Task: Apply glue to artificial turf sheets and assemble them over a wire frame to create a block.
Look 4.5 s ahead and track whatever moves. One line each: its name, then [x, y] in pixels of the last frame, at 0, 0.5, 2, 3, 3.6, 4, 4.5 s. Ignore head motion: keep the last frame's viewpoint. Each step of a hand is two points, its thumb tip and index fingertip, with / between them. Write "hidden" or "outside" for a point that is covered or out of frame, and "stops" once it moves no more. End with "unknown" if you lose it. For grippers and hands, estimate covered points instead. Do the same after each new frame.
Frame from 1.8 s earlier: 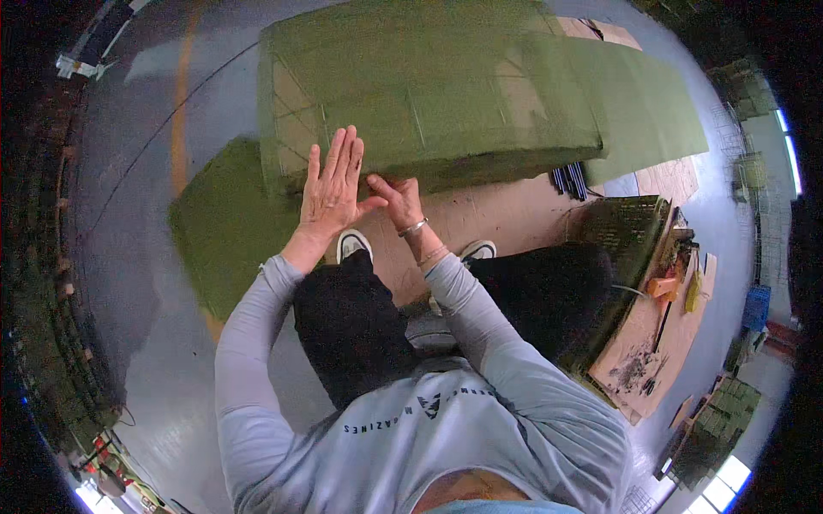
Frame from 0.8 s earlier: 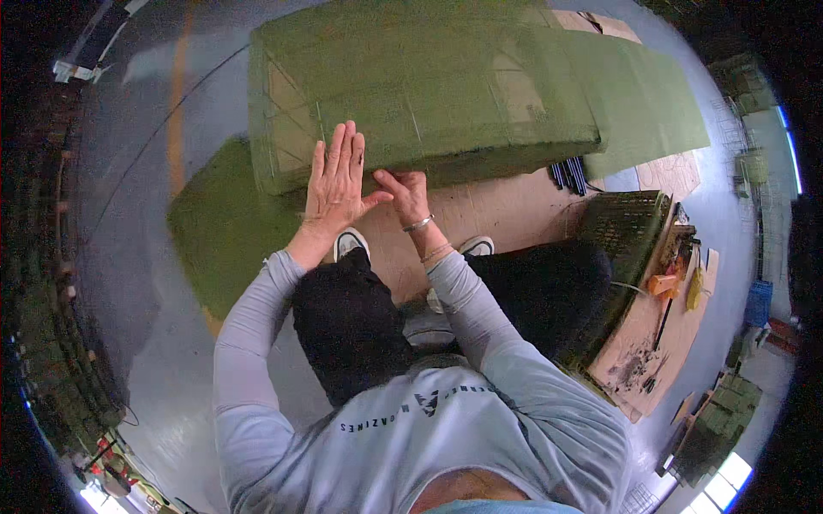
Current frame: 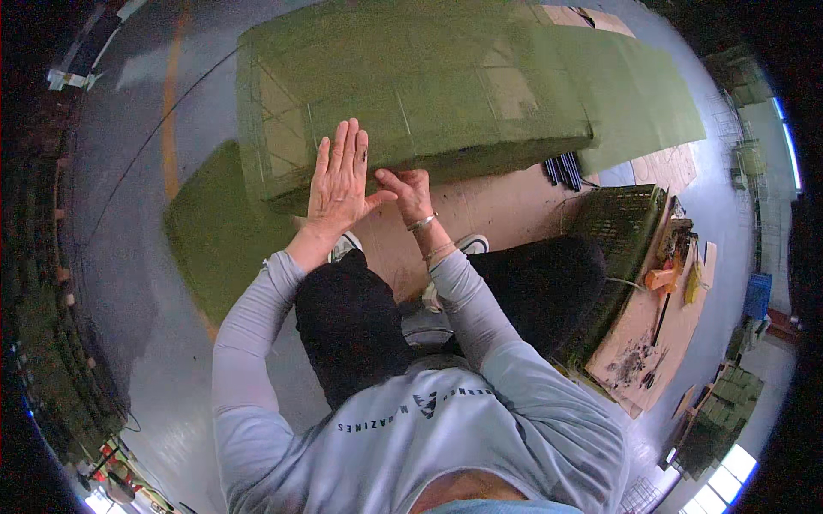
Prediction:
left hand: [398, 196]/[363, 128] [406, 194]/[381, 126] [426, 193]/[417, 124] [427, 192]/[420, 123] [427, 186]/[424, 125] [422, 186]/[416, 128] [391, 184]/[368, 125]
right hand: [381, 170]/[383, 183] [393, 175]/[394, 183] [427, 161]/[422, 176] [455, 137]/[463, 119] [442, 148]/[432, 115] [413, 160]/[413, 109] [416, 158]/[427, 114]

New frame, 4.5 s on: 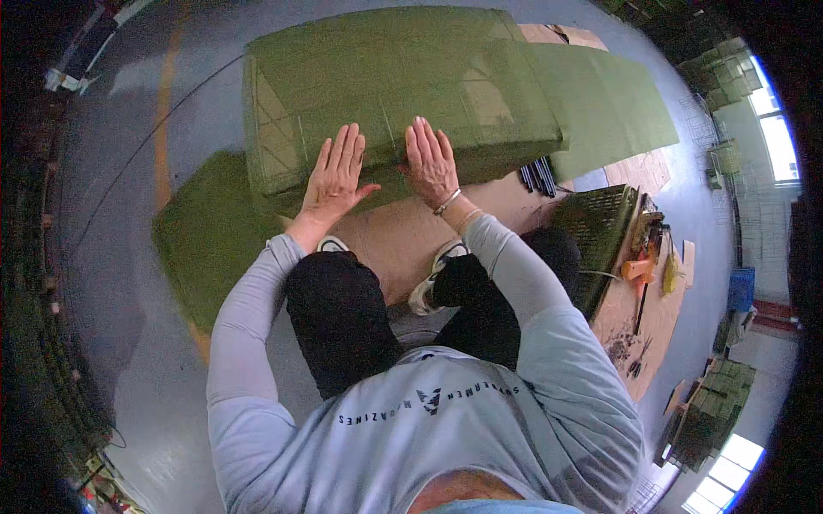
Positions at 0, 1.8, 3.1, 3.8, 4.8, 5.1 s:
left hand: [377, 189]/[357, 135] [337, 167]/[323, 126] [310, 111]/[286, 75] [622, 215]/outside [394, 141]/[360, 82] [366, 160]/[325, 125]
right hand: [399, 166]/[409, 125] [670, 328]/[691, 328] [636, 358]/[641, 350] [637, 219]/[552, 96] [463, 150]/[455, 101] [407, 157]/[432, 116]

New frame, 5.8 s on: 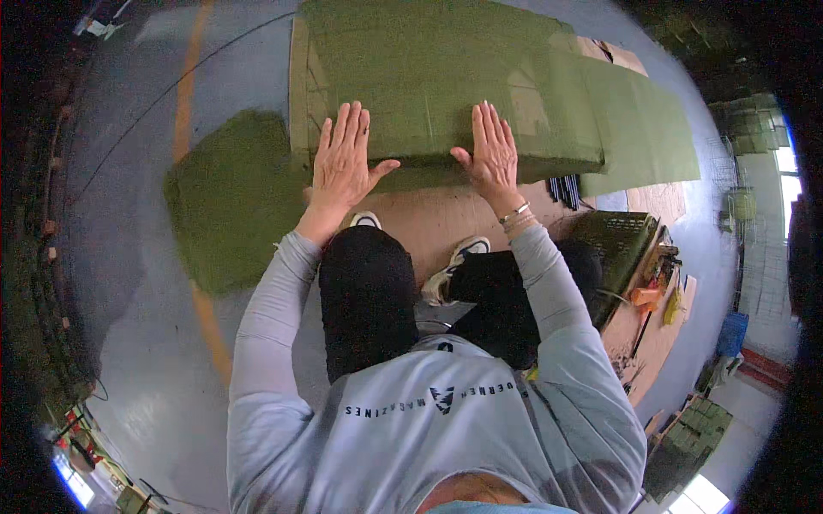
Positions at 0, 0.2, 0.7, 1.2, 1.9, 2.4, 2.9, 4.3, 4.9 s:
left hand: [397, 160]/[364, 107] [395, 163]/[362, 111] [372, 118]/[364, 90] [437, 169]/[472, 107] [309, 141]/[298, 152] [306, 145]/[303, 164] [349, 128]/[315, 103] [365, 144]/[347, 108] [345, 139]/[329, 109]
right hand: [452, 147]/[480, 107] [449, 149]/[478, 108] [419, 146]/[442, 102] [562, 154]/[488, 97] [404, 160]/[431, 113] [390, 171]/[416, 121] [376, 173]/[400, 120] [509, 132]/[535, 106] [576, 156]/[573, 156]

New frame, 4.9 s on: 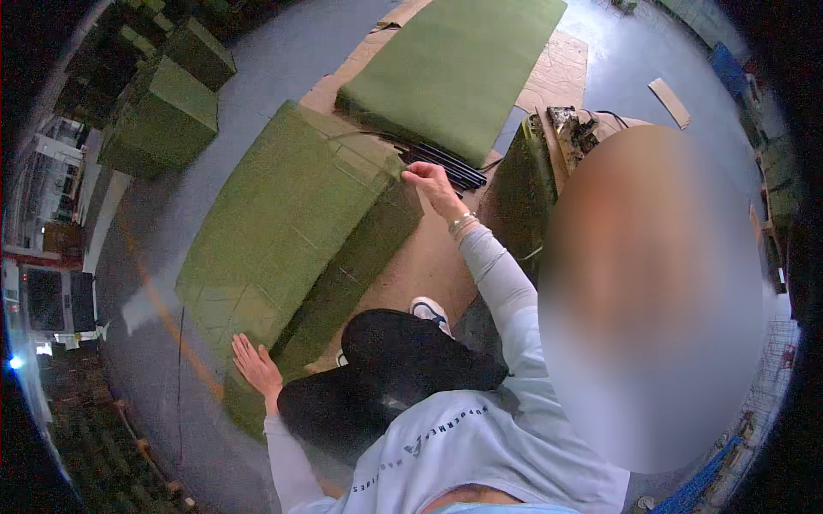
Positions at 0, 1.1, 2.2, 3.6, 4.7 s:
wire frame block covered in green turf: [298, 234] [298, 238] [274, 244] [233, 236] [244, 261]
left hand: [260, 344]/[240, 334] [253, 355]/[233, 353] unknown
right hand: [402, 174]/[404, 174] [362, 216]/[360, 179] [270, 251]/[283, 246] [385, 143]/[381, 152] [401, 241]/[404, 245]

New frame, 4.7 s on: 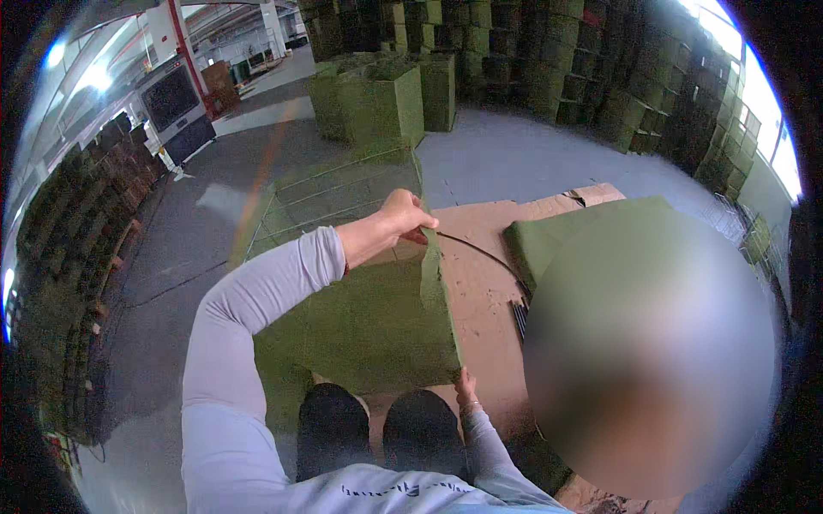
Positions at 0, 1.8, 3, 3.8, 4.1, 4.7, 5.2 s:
wire frame block covered in green turf: [354, 276] [387, 275] [375, 274] stops
left hand: [436, 220]/[428, 213] [300, 227]/[296, 224] [354, 319]/[368, 290] [372, 403]/[387, 395] [381, 394]/[390, 383] [393, 370]/[398, 367] [387, 379]/[391, 376]
right hand: [461, 365]/[458, 369] [517, 266]/[508, 257] [440, 336]/[432, 317] [400, 401]/[401, 388] [407, 396]/[403, 387] [409, 371]/[409, 365] [409, 384]/[407, 380]

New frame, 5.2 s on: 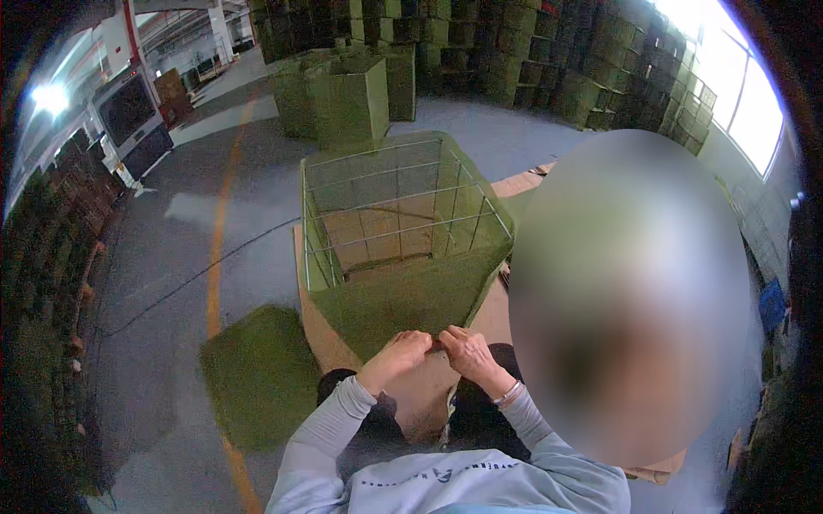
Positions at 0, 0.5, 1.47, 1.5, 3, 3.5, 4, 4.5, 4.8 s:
left hand: [421, 349]/[423, 346] [425, 359]/[424, 358] [440, 360]/[433, 356] [436, 360]/[431, 356] [438, 362]/[429, 358] [436, 357]/[432, 357] [442, 335]/[456, 312] [442, 339]/[446, 328] [440, 337]/[455, 316]
right hand: [448, 346]/[447, 342] [445, 353]/[445, 351] [452, 360]/[451, 355] [449, 362]/[449, 358] [448, 362]/[451, 358] [451, 360]/[449, 361] [460, 338]/[464, 330] [449, 342]/[453, 336] [458, 340]/[463, 333]

